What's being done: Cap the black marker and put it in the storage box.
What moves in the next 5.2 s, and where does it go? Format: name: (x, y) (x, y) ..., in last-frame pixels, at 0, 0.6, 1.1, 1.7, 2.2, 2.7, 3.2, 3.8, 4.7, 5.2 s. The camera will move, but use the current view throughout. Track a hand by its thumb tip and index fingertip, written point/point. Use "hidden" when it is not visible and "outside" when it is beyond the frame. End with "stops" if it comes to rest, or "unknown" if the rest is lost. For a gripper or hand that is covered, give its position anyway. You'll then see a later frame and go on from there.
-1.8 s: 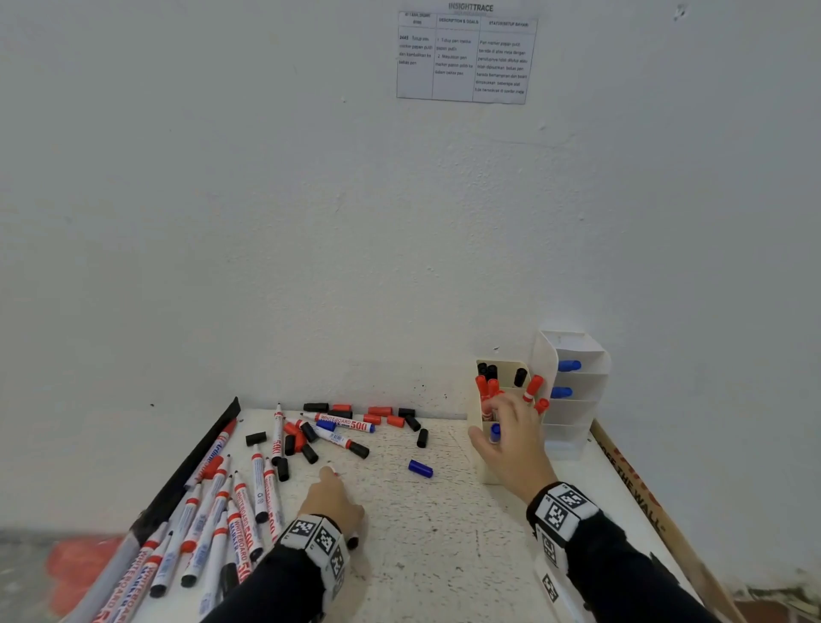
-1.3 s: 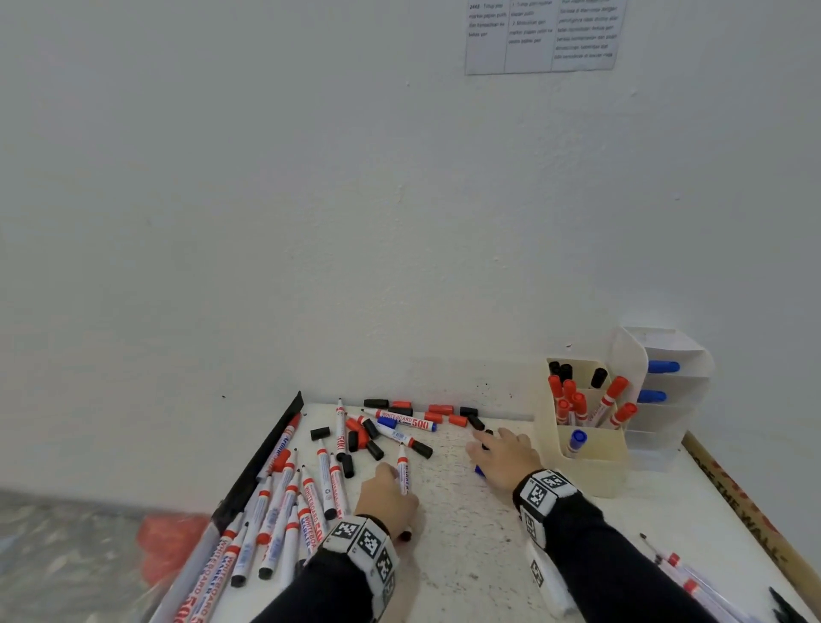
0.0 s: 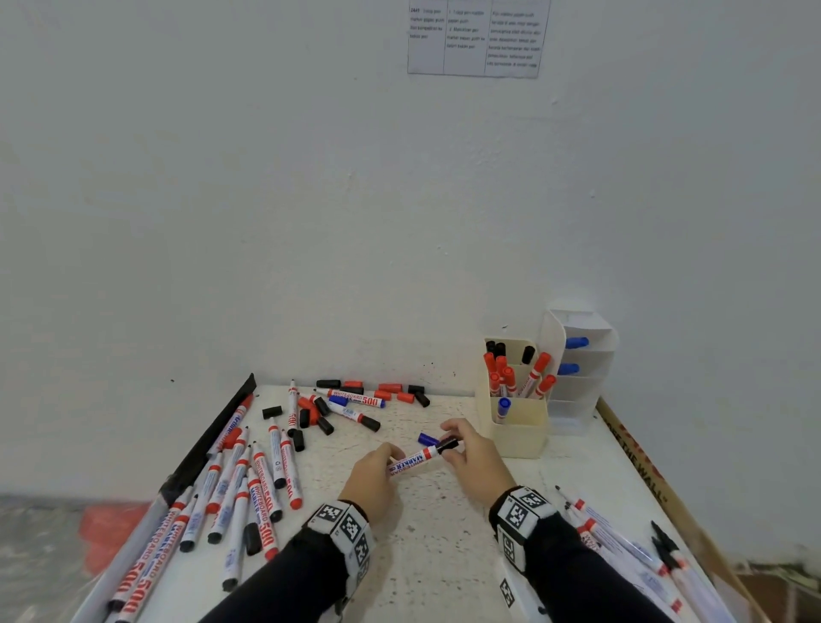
black whiteboard marker: (416, 459) (419, 465) (426, 470) (408, 470) (441, 450) (531, 337) (506, 365) hidden hidden hidden
black marker cap: (449, 444) (448, 449) (442, 454) (440, 448) (464, 416) (556, 315) (508, 350) stops
red whiteboard marker: (290, 470) (290, 470) (290, 470) (288, 453) (324, 455) (320, 431) (350, 433) (346, 429) (308, 431) (329, 426)
black marker cap: (371, 423) (371, 423) (371, 423) (371, 423) (371, 423) (371, 423) (371, 423) (371, 423) (394, 421) (411, 426)
left hand: (390, 473)/(403, 454) (420, 467)/(419, 457) (419, 462)/(425, 491) (359, 479)/(319, 445) (361, 465)/(345, 468) (351, 472)/(314, 437) (363, 457)/(337, 425) (357, 455)/(331, 421) (312, 456)/(299, 420) (330, 452)/(320, 414)
right hand: (443, 449)/(436, 429) (446, 423)/(449, 460) (440, 427)/(444, 456) (443, 424)/(446, 454) (465, 400)/(458, 412) (550, 315)/(548, 310) (515, 344)/(518, 362) (452, 340)/(446, 341) (397, 421)/(386, 421) (414, 407)/(397, 397)

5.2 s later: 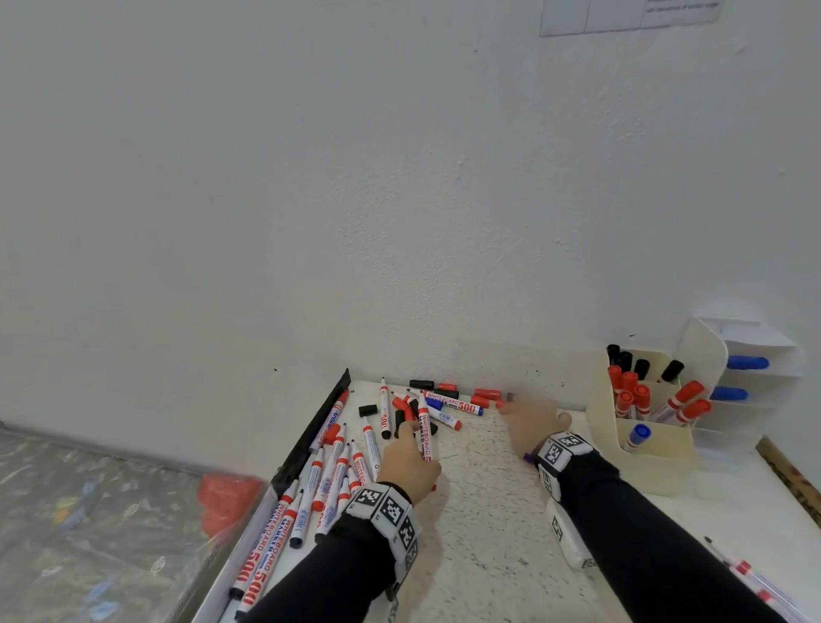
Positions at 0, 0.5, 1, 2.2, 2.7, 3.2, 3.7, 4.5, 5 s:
red whiteboard marker: (425, 430) (430, 417) (459, 439) (564, 497) (598, 406) (690, 349) (647, 400) hidden hidden
red marker cap: (504, 412) (502, 417) (512, 410) (575, 480) (637, 363) (724, 323) (661, 377) hidden hidden
black whiteboard marker: (372, 446) (372, 446) (372, 446) (372, 446) (370, 445) (383, 437) (378, 434) (369, 429) (394, 430)
black marker cap: hidden hidden (409, 438) (409, 438) (409, 438) (409, 438) (409, 438) (409, 438) (449, 440)
red whiteboard marker: hidden hidden hidden hidden hidden (404, 564) (389, 545) stops
black marker cap: (517, 442) (537, 449) (556, 457) stops
left hand: (431, 462)/(418, 419) (426, 447)/(420, 416) (449, 449)/(445, 452) (561, 497)/(568, 538) (405, 485)/(374, 463) (410, 467)/(403, 453) (411, 462)/(386, 456) (378, 446)/(369, 465) (390, 451)/(384, 456)
right hand: (519, 420)/(499, 406) (499, 422)/(490, 417) (513, 413)/(507, 413) (565, 443)/(581, 482) (633, 349)/(620, 355) (720, 318)/(709, 317) (651, 375)/(652, 369) (427, 448)/(412, 423) (447, 435)/(440, 422)

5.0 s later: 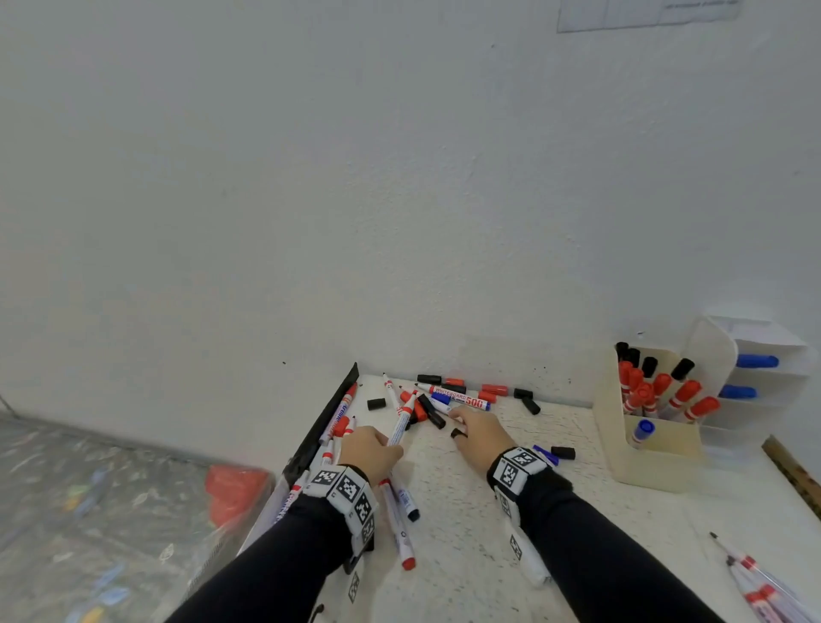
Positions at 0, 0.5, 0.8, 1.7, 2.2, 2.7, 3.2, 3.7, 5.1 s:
black whiteboard marker: (402, 424) (463, 454) (478, 463) (526, 473) (626, 340) (668, 329) (646, 363) hidden hidden
black marker cap: (457, 434) (504, 427) (527, 433) (547, 439) (654, 302) (697, 297) (655, 344) hidden hidden
blue whiteboard marker: (462, 398) (462, 398) (462, 398) (462, 398) (462, 398) (458, 394) (492, 444) (472, 427) (422, 389)
blue marker cap: (441, 398) (441, 398) (441, 398) (441, 398) (441, 398) (441, 398) (441, 398) (441, 398) (469, 402)
left hand: (399, 443)/(393, 448) (434, 467)/(441, 456) (450, 474)/(455, 461) (523, 451)/(524, 495) (515, 429)/(491, 436) (498, 414)/(480, 388) (501, 415)/(481, 419) (488, 427)/(467, 419) (419, 409)/(416, 405)
right hand: (455, 429)/(448, 416) (504, 431)/(495, 419) (530, 436)/(520, 423) (536, 406)/(545, 440) (641, 300)/(631, 300) (692, 295)/(685, 292) (650, 338)/(645, 338) (629, 341)/(623, 340) (474, 398)/(470, 390)

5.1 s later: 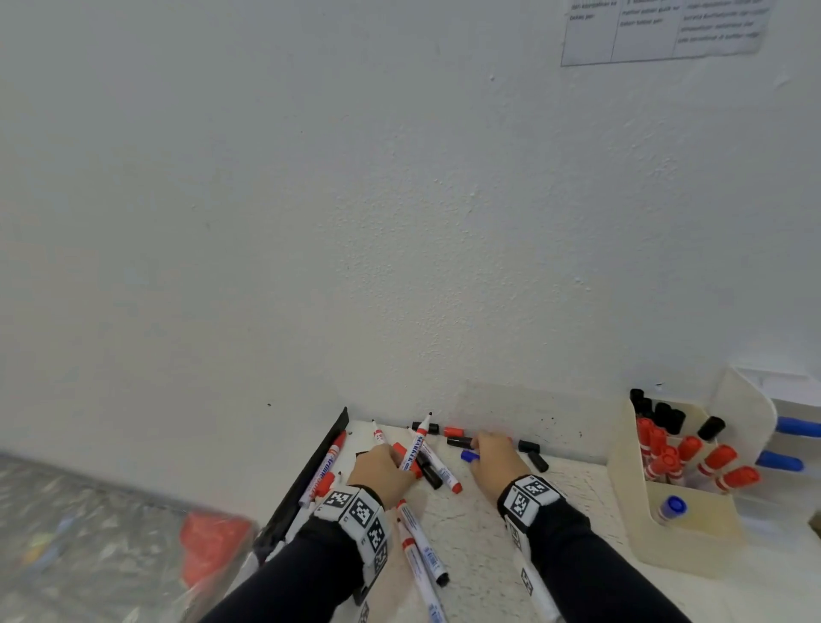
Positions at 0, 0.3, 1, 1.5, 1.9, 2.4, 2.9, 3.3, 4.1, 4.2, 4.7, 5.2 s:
blue whiteboard marker: (416, 444) (437, 464) (485, 498) (496, 530) (516, 542) (549, 554) (576, 512) (716, 481) (674, 508) (671, 507) (668, 515) (668, 515)
blue marker cap: (470, 456) (487, 435) (535, 468) (553, 502) (556, 527) (572, 538) (617, 454) (748, 425) (685, 480) (681, 480) (677, 498) (679, 505)
red whiteboard marker: hidden hidden outside outside outside outside outside outside (424, 558) (426, 560) (425, 563) (424, 568)
left hand: (412, 469)/(408, 464) (424, 486)/(426, 473) (464, 521)/(464, 493) (472, 547)/(477, 519) (485, 538)/(493, 525) (548, 540)/(539, 591) (481, 498)/(478, 506) (428, 548)/(394, 528) (428, 533)/(410, 532) stops
right hand: (474, 453)/(470, 443) (489, 435)/(481, 425) (540, 468)/(526, 455) (562, 496)/(543, 485) (560, 502)/(557, 531) (572, 496)/(586, 543) (602, 447)/(597, 456) (735, 418)/(724, 417) (674, 480)/(664, 478) (670, 486)/(659, 478) (673, 509)/(653, 493) (659, 498)/(647, 487)

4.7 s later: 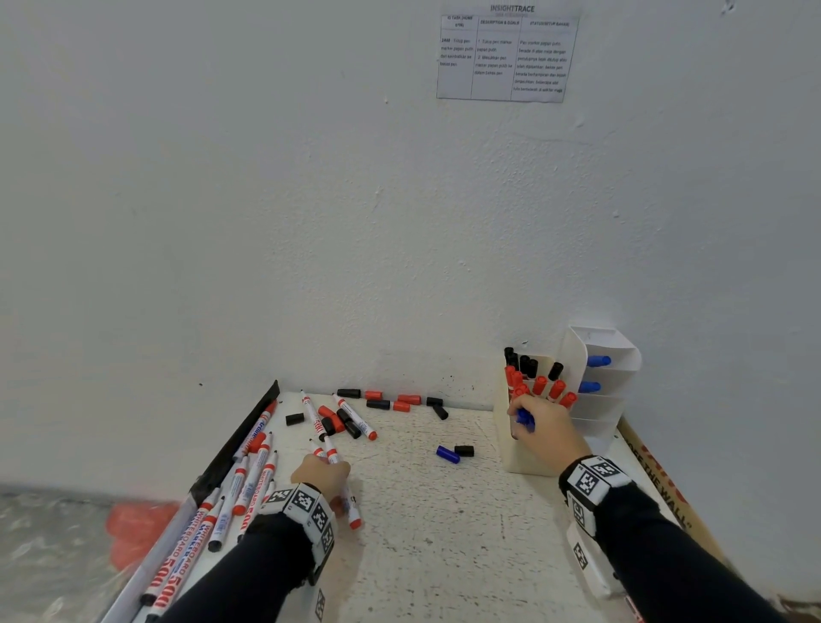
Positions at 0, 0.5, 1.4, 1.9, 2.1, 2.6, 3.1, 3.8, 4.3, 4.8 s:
red whiteboard marker: (343, 488) (341, 490) (329, 472) (340, 453) (337, 453) (357, 431) (397, 442) (416, 454) (458, 410) (551, 372)
red marker cap: (402, 407) (402, 407) (402, 407) (396, 405) (397, 417) (397, 390) (414, 429) (426, 437) (483, 368) (565, 347)
black whiteboard marker: (318, 452) (318, 452) (318, 452) (318, 452) (318, 452) (318, 452) (318, 452) (318, 452) (316, 453) (345, 459)
left hand: (347, 469)/(330, 470) (345, 468)/(331, 468) (332, 456)/(322, 453) (341, 436)/(335, 431) (342, 439)/(334, 431) (354, 444)/(358, 430) (387, 437)/(394, 437) (413, 431)/(415, 466) (358, 462)/(351, 455) (344, 473)/(338, 473)
right hand: (519, 423)/(507, 414) (509, 415)/(502, 410) (423, 420)/(412, 409) (401, 421)/(389, 397) (397, 422)/(389, 417) (389, 396)/(392, 384) (407, 412)/(415, 432) (422, 410)/(428, 439) (472, 365)/(468, 369) (560, 345)/(558, 345)

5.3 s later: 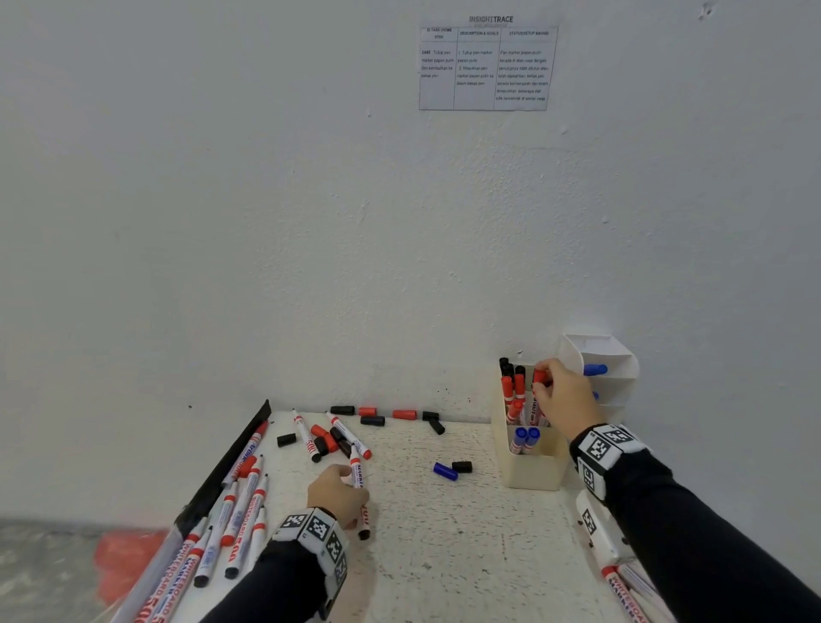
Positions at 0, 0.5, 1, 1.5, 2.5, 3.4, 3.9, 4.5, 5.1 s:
black whiteboard marker: (361, 492) (355, 494) (347, 488) (356, 468) (397, 479) (444, 405) (533, 335) (521, 356) hidden
black marker cap: (462, 466) (462, 466) (462, 466) (464, 462) (422, 464) (467, 366) (552, 318) (532, 335) (517, 366)
red whiteboard marker: (350, 437) (350, 437) (350, 437) (350, 437) (350, 437) (350, 437) (346, 428) (362, 464) (360, 451)
left hand: (363, 493)/(349, 469) (355, 495)/(345, 470) (351, 487)/(341, 463) (353, 479)/(355, 467) (408, 488)/(405, 476) (408, 436)/(405, 444) (387, 463)/(375, 441) (378, 471)/(362, 464) (364, 473)/(365, 457)
right hand: (538, 378)/(536, 369) (519, 393)/(519, 412) (459, 403)/(444, 404) (470, 461)/(461, 455) (415, 439)/(426, 471) (457, 364)/(452, 366) (548, 318)/(546, 312) (533, 335)/(529, 328) (520, 372)/(510, 365)

